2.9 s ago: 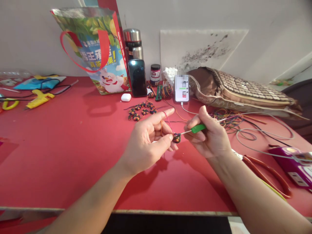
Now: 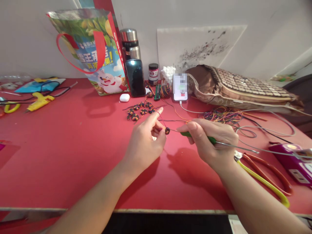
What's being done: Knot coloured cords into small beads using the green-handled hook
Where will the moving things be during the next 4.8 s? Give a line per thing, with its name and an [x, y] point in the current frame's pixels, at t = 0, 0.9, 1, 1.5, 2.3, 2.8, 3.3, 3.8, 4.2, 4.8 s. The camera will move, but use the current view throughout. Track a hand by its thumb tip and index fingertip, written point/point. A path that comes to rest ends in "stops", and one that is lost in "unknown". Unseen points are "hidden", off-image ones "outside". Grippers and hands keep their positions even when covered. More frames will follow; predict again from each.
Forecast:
green-handled crochet hook: [198, 136] [205, 132] [206, 131] [204, 133] [198, 152] [192, 146] [189, 158] [185, 150] [201, 140] [210, 133]
multicoloured cord bead with trailing cord: [167, 131] [168, 130] [169, 130] [168, 130] [165, 127] [166, 125] [166, 125] [165, 125] [165, 127] [169, 129]
left hand: [167, 132]/[165, 109] [168, 130]/[164, 108] [170, 130]/[165, 108] [167, 131]/[167, 108] [166, 126]/[163, 108] [167, 123]/[162, 105] [162, 124]/[162, 106] [164, 121]/[168, 103] [165, 126]/[170, 103] [170, 126]/[169, 134]
right hand: [188, 123]/[177, 136] [202, 115]/[183, 128] [202, 115]/[184, 128] [199, 114]/[182, 129] [180, 135]/[170, 138] [173, 141]/[166, 130] [168, 144]/[159, 129] [170, 139]/[163, 131] [182, 134]/[177, 137] [194, 123]/[188, 130]

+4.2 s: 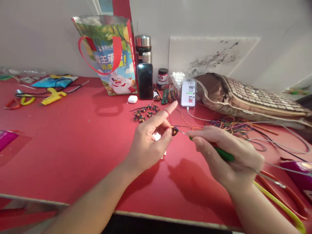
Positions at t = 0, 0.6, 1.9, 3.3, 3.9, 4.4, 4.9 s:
green-handled crochet hook: [214, 148] [223, 142] [216, 151] [215, 138] [213, 137] [212, 135] [205, 139]
multicoloured cord bead with trailing cord: [175, 131] [179, 134] [171, 133] [172, 133] [174, 131] [174, 129] [181, 138]
left hand: [175, 130]/[181, 108] [180, 131]/[179, 139] [170, 131]/[189, 125] [172, 129]/[178, 103] [176, 128]/[182, 106] [175, 126]/[178, 127] [187, 138]/[184, 109]
right hand: [192, 140]/[188, 142] [206, 130]/[199, 136] [195, 140]/[188, 142] [206, 132]/[199, 130] [205, 133]/[198, 128] [200, 131]/[196, 126] [201, 135]/[191, 134]

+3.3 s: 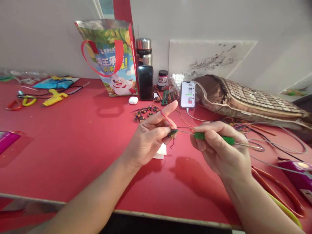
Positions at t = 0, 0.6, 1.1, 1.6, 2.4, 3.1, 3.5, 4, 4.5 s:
green-handled crochet hook: [214, 138] [212, 137] [211, 135] [204, 139] [200, 138] [196, 133] [202, 129] [200, 136] [196, 139]
multicoloured cord bead with trailing cord: [173, 133] [175, 131] [175, 129] [181, 139] [181, 136] [178, 131] [183, 129] [179, 130] [178, 131]
left hand: [173, 129]/[179, 104] [176, 128]/[182, 108] [176, 127]/[179, 128] [187, 138]/[184, 110] [187, 130]/[181, 113] [184, 129]/[177, 110] [184, 129]/[179, 110] [186, 128]/[174, 106] [184, 129]/[177, 110]
right hand: [205, 132]/[199, 131] [204, 133]/[198, 129] [200, 131]/[196, 127] [201, 135]/[191, 135] [193, 133]/[186, 131] [196, 126]/[183, 128] [202, 119]/[188, 121] [196, 127]/[183, 125] [190, 137]/[182, 124]

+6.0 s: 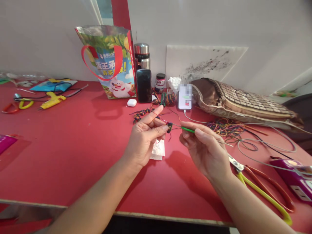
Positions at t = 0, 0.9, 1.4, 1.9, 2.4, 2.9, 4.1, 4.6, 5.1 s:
green-handled crochet hook: [196, 133] [201, 132] [202, 133] [194, 129] [191, 131] [193, 130] [192, 139] [195, 136] [200, 134]
multicoloured cord bead with trailing cord: [169, 127] [167, 130] [169, 132] [172, 126] [169, 127] [171, 128] [173, 132] [178, 130] [183, 141]
left hand: [172, 125]/[165, 107] [171, 127]/[168, 110] [173, 130]/[172, 113] [176, 126]/[172, 112] [173, 126]/[168, 113] [179, 128]/[169, 113] [184, 135]/[171, 112] [182, 130]/[171, 110] [187, 143]/[183, 118]
right hand: [193, 130]/[186, 124] [198, 128]/[191, 127] [197, 128]/[191, 129] [194, 120]/[181, 122] [194, 120]/[177, 123] [198, 119]/[180, 121] [187, 136]/[177, 126] [194, 133]/[186, 122] [209, 116]/[189, 130]

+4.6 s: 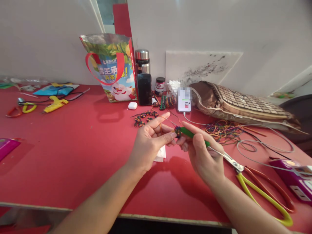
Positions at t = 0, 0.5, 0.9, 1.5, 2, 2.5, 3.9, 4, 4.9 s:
green-handled crochet hook: [195, 137] [200, 135] [206, 134] [208, 133] [209, 133] [211, 134] [184, 163] [185, 161] [200, 153]
multicoloured cord bead with trailing cord: [178, 132] [183, 142] [185, 147] [184, 145] [182, 144] [180, 144] [170, 131] [171, 132] [170, 136]
left hand: [182, 132]/[171, 113] [187, 144]/[183, 120] [188, 147]/[190, 130] [186, 145]/[185, 123] [184, 144]/[182, 121] [181, 145]/[178, 122] [175, 130]/[168, 111] [171, 131]/[168, 110] [168, 135]/[180, 116]
right hand: [194, 135]/[186, 124] [207, 118]/[189, 132] [214, 113]/[198, 135] [216, 111]/[201, 133] [215, 110]/[200, 133] [214, 114]/[199, 135] [171, 146]/[167, 132] [172, 147]/[167, 134] [185, 144]/[179, 146]

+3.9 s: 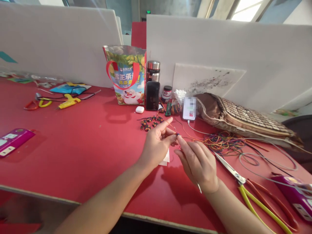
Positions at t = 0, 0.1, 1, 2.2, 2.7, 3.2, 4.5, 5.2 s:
green-handled crochet hook: [190, 166] [190, 164] [206, 157] [211, 150] [203, 141] [199, 141] [201, 136] [203, 134]
multicoloured cord bead with trailing cord: [177, 136] [177, 137] [176, 140] [189, 150] [184, 139] [183, 140] [187, 135] [190, 134]
left hand: [183, 135]/[175, 117] [178, 135]/[176, 116] [175, 139]/[187, 122] [193, 148]/[190, 147] [185, 136]/[184, 125] [184, 138]/[182, 124] [190, 138]/[182, 124] [191, 142]/[184, 124]
right hand: [177, 150]/[176, 135] [178, 150]/[176, 137] [192, 149]/[186, 150] [209, 144]/[198, 144] [202, 133]/[193, 134] [198, 138]/[195, 143] [201, 130]/[194, 133] [207, 128]/[196, 132]

